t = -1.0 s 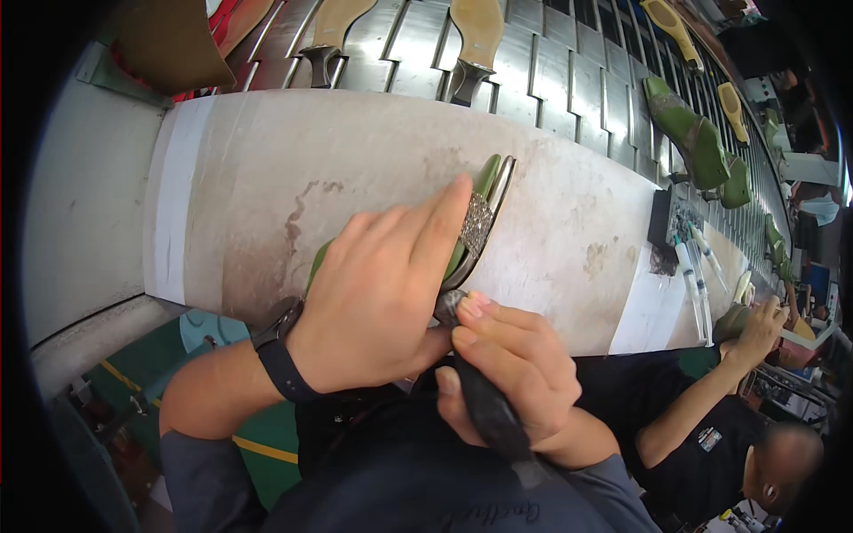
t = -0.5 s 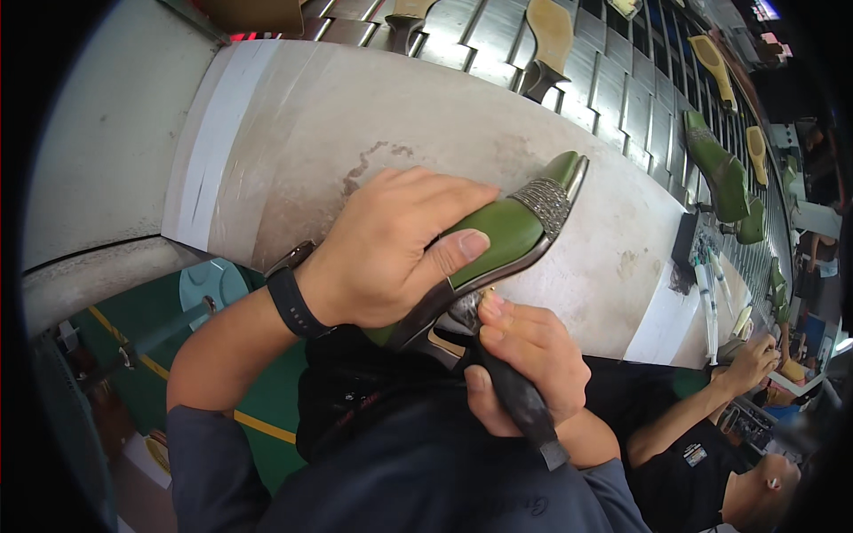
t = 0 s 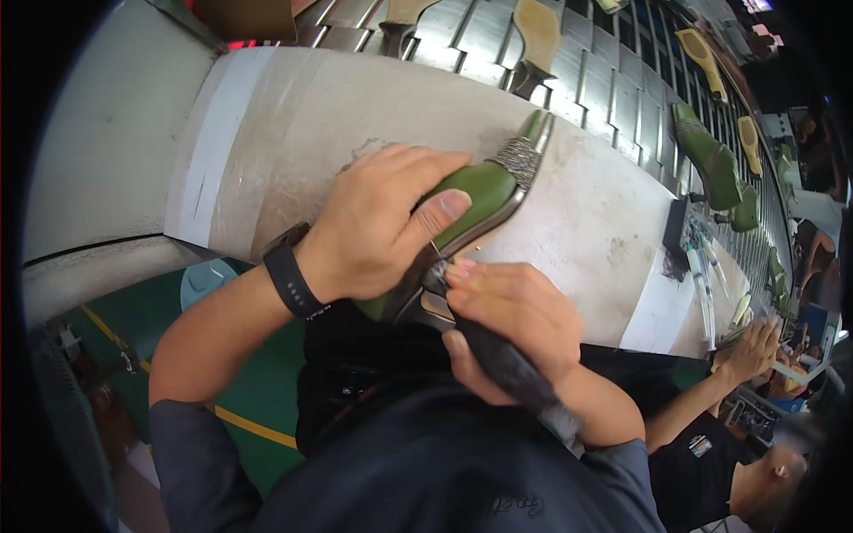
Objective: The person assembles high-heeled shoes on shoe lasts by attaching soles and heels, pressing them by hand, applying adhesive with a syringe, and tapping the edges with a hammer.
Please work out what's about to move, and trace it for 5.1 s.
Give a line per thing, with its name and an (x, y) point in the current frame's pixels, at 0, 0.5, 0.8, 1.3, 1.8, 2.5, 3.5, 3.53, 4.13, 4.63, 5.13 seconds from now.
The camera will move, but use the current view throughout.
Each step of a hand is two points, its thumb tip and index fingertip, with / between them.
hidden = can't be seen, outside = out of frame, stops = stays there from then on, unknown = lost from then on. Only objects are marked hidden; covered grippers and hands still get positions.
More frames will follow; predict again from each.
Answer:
silver high-heeled sandal on green last: (467, 220) (527, 148) (595, 288) (453, 315) (413, 241) (402, 238) (383, 240) (384, 236) (388, 236) (399, 238) (395, 232)
black cobbler's hammer: (500, 357) (617, 293) (704, 499) (736, 522) (533, 374) (560, 338) (519, 438) (545, 436) (520, 341) (513, 218) (525, 170)
left hand: (465, 205)/(462, 155) (551, 234)/(559, 25) (616, 333)/(707, 196) (591, 374)/(676, 337) (453, 331)/(425, 304) (426, 316)/(423, 307) (415, 312)/(410, 294) (414, 312)/(410, 295) (419, 323)/(414, 313) (425, 334)/(420, 328) (423, 328)/(418, 320)
right hand: (458, 322)/(465, 286) (585, 264)/(579, 243) (657, 465)/(714, 424) outside/(696, 446) (506, 355)/(497, 328) (498, 346)/(484, 312) (499, 457)/(518, 397) (535, 471)/(565, 396) (484, 352)/(485, 311) (478, 241)/(475, 215) (464, 188)/(465, 176)

